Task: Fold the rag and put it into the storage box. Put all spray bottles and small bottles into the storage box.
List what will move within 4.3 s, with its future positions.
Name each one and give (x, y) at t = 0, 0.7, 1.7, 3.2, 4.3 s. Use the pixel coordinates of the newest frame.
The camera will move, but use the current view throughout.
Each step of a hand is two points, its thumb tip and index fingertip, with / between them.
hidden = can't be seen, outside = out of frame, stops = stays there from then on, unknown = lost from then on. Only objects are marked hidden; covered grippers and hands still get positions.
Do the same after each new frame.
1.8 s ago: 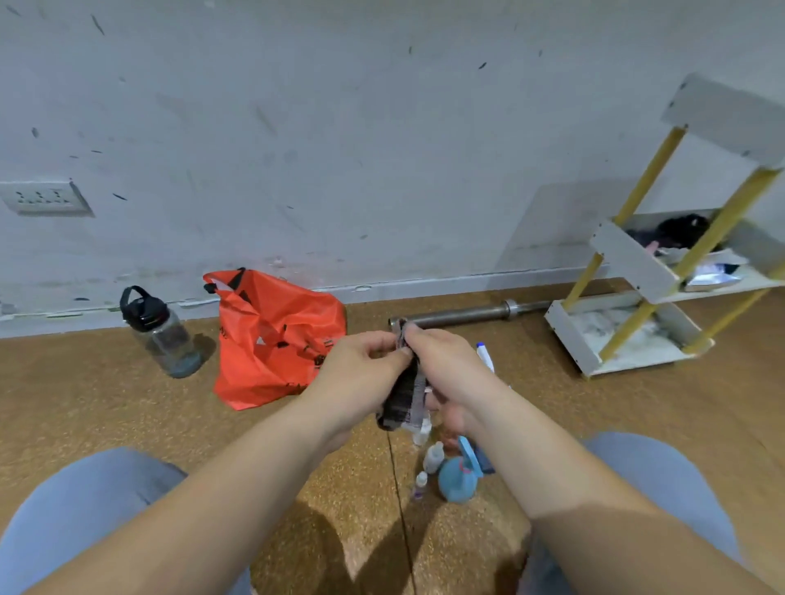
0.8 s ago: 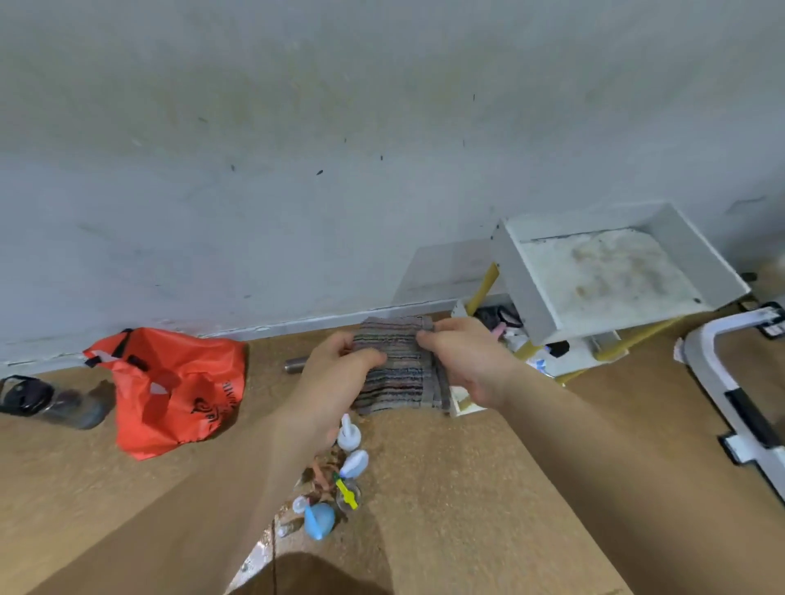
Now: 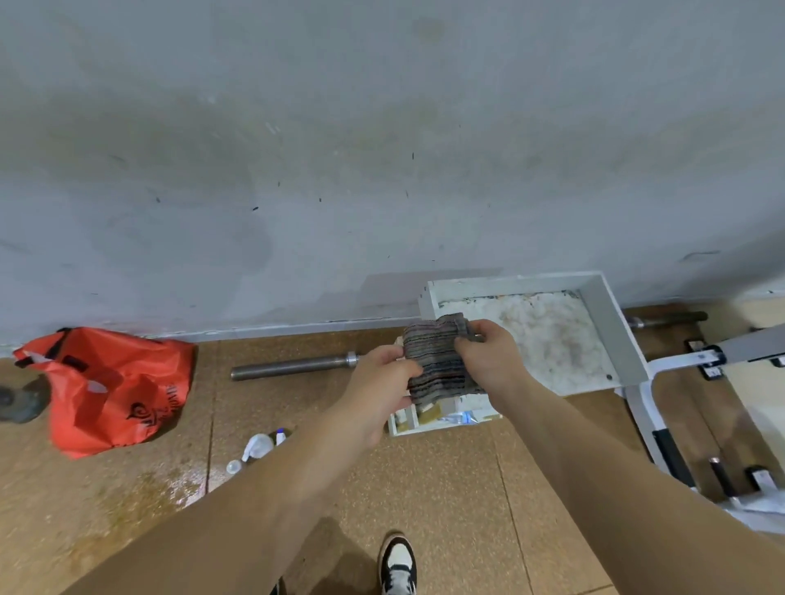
round blue spray bottle: (248, 530) (248, 530) (250, 526) (268, 523) (271, 501)
orange spray bottle: (255, 488) (255, 488) (255, 488) (255, 479) (271, 474)
clear spray bottle with yellow-green trigger: (268, 511) (268, 511) (269, 517) (284, 507) (297, 493)
pale blue spray bottle with white trigger: (283, 482) (283, 482) hidden hidden (292, 462)
left hand: (415, 371)/(423, 357) (360, 439)/(369, 429) (237, 535)/(229, 524) (258, 484)/(255, 476) (237, 453)/(261, 467)
right hand: (462, 340)/(455, 335) (364, 373)/(356, 378) (260, 533)/(264, 483) (289, 501)/(276, 480) (298, 477)/(275, 439)

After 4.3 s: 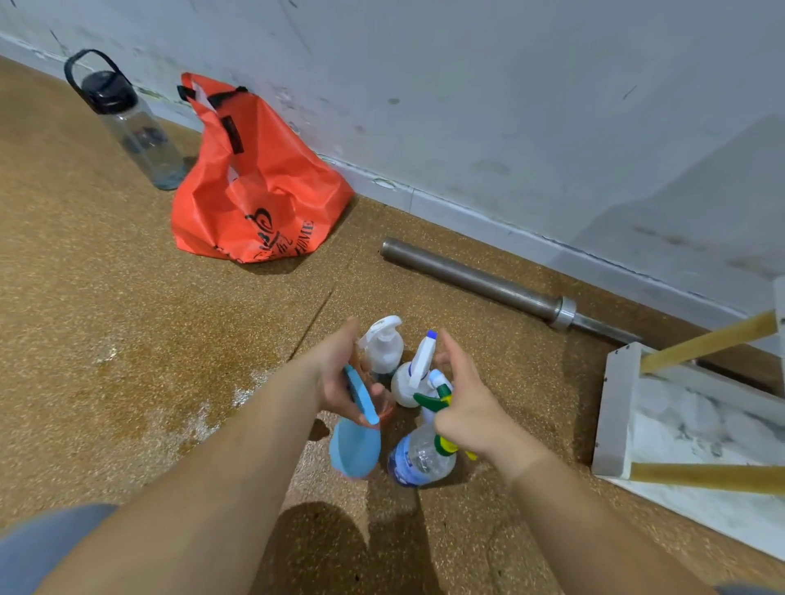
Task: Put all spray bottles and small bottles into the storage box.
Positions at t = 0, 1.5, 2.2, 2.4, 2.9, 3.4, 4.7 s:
round blue spray bottle: (356, 442) (379, 471) (394, 491) outside hidden hidden hidden
clear spray bottle with yellow-green trigger: (423, 454) (436, 479) (507, 481) hidden hidden hidden hidden
white spray bottle: (381, 346) (396, 359) (413, 311) (570, 88) hidden hidden hidden
white spray bottle with dark blue nozzle: (413, 378) (424, 379) (464, 345) (646, 230) hidden hidden hidden
pale blue spray bottle with white trigger: (437, 393) (437, 403) (494, 377) outside hidden hidden hidden
left hand: (355, 323)/(380, 369) (416, 364)/(416, 384) (481, 320)/(480, 332) unknown
right hand: (439, 426)/(432, 331) (450, 434)/(424, 348) (528, 420)/(473, 281) unknown

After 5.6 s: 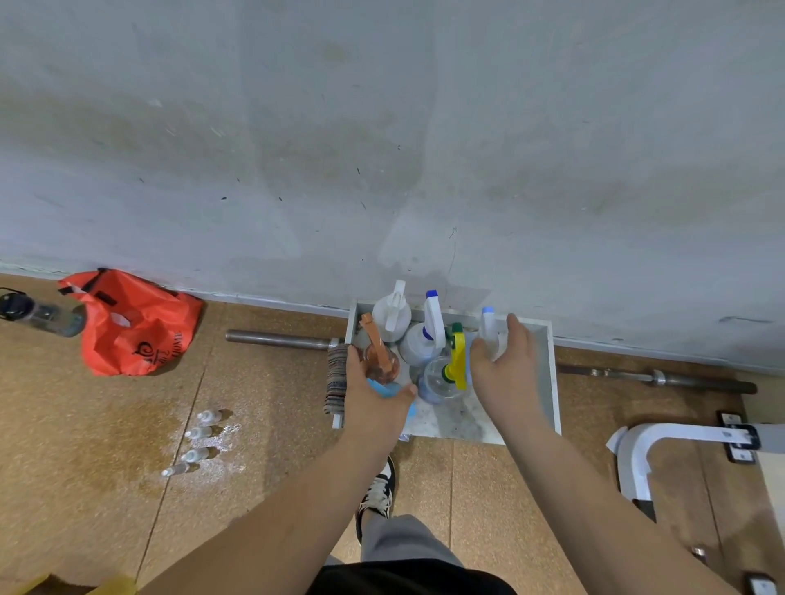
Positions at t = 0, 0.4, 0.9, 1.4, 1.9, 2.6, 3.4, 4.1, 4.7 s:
small white bottle: (210, 417) (210, 417) (210, 417) (210, 417) (210, 417) (210, 417) (190, 424) (225, 429) (483, 440)
small white bottle: (199, 433) (199, 433) (199, 433) (199, 433) (199, 433) (199, 433) (173, 434) (186, 480) (425, 474)
small white bottle: (196, 455) (196, 455) (196, 455) (196, 455) (196, 455) (222, 433) (207, 434) (234, 492) (479, 506)
tiny clear bottle with purple label: (175, 469) (175, 469) (175, 469) (175, 469) (170, 471) (181, 452) (168, 439) (179, 429) (422, 435)
left hand: (418, 388)/(370, 345) (422, 381)/(391, 377) (246, 438)/(254, 441) (48, 518)/(56, 524) (156, 476)/(145, 465) (173, 451)/(175, 447) (167, 431)/(166, 431) (159, 426)/(175, 441) (448, 440)/(432, 448)
right hand: (478, 339)/(511, 315) (443, 356)/(436, 341) (227, 405)/(222, 401) (45, 477)/(45, 486) (167, 466)/(165, 455) (210, 436)/(210, 441) (182, 415)/(188, 410) (191, 435)/(188, 448) (487, 437)/(472, 427)

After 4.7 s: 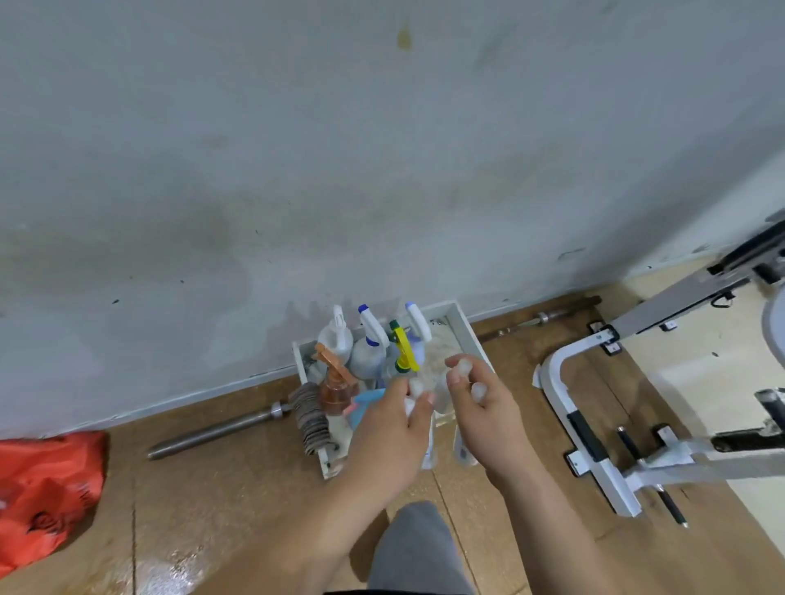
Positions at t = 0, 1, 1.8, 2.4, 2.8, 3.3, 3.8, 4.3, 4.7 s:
small white bottle: (451, 383) (451, 316) stops
small white bottle: (423, 429) (450, 337) (439, 323) stops
small white bottle: (469, 427) (458, 313) (468, 332) (465, 324) stops
tiny clear bottle with purple label: (408, 405) (446, 351) (445, 360) stops
left hand: (430, 390)/(421, 404) (459, 334)/(456, 325) (461, 342)/(454, 346) (459, 298)/(474, 296) (307, 294)/(298, 297) (336, 316)/(326, 317) (316, 316)/(327, 317) (307, 317)/(314, 315) (315, 315)/(319, 308)
right hand: (454, 375)/(441, 374) (456, 309)/(449, 308) (475, 319)/(471, 317) (452, 287)/(443, 283) (396, 292)/(389, 287) (365, 308)/(359, 301) (382, 324)/(358, 334) (367, 316)/(376, 314) (364, 303)/(350, 289)

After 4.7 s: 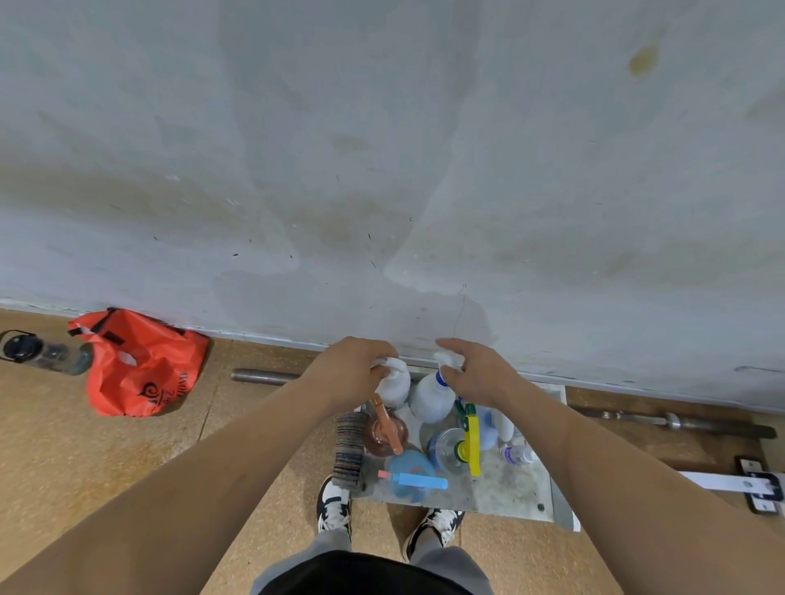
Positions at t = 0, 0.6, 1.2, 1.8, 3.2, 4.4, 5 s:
pale blue spray bottle with white trigger: (486, 429) (486, 429) (486, 429) (486, 429) (516, 430) (480, 396) (477, 397)
left hand: (384, 363)/(393, 353) (390, 364)/(400, 354) (388, 366)/(391, 355) (387, 378)/(394, 368) (478, 406)/(470, 415) (374, 425)/(390, 405) (380, 428)/(387, 420)
right hand: (445, 365)/(437, 339) (440, 399)/(440, 387) (439, 391)/(433, 390) (443, 396)/(431, 395) (490, 407)/(505, 396) (484, 394)/(484, 354) (484, 450)/(481, 459)

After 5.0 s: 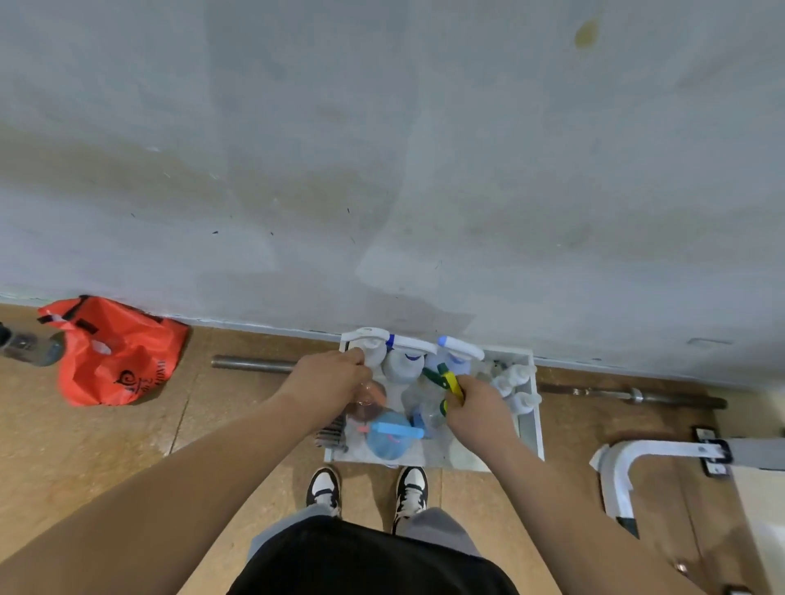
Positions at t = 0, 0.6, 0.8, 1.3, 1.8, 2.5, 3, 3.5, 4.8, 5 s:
round blue spray bottle: (390, 436) (390, 436) (390, 436) (390, 436) (384, 440) (462, 415) (452, 407) (463, 404) stops
clear spray bottle with yellow-green trigger: (442, 399) (415, 400) (413, 400) (409, 401) (418, 399) stops
small white bottle: (513, 378) (513, 378) (513, 378) (513, 378) (513, 378) (513, 378) (513, 378) (513, 378) (528, 362) (537, 358)
small white bottle: (497, 372) (497, 372) (497, 372) (497, 372) (497, 372) (497, 372) (497, 372) (497, 372) (506, 360) (510, 360)
left hand: (360, 383)/(367, 377) (339, 391)/(346, 375) (354, 386)/(369, 378) (346, 389)/(361, 381) (359, 414)/(377, 409) (445, 432)/(447, 405) (439, 427)/(434, 403) (502, 436)/(503, 437) (515, 319)/(496, 331) (520, 316)/(498, 335)
right hand: (457, 400)/(453, 408) (435, 395)/(421, 393) (434, 393)/(421, 392) (420, 396)/(411, 383) (386, 451)/(386, 432) (488, 410)/(483, 399) (471, 397)/(463, 386) (552, 397)/(539, 381) (559, 338)/(555, 340) (567, 328)/(568, 333)

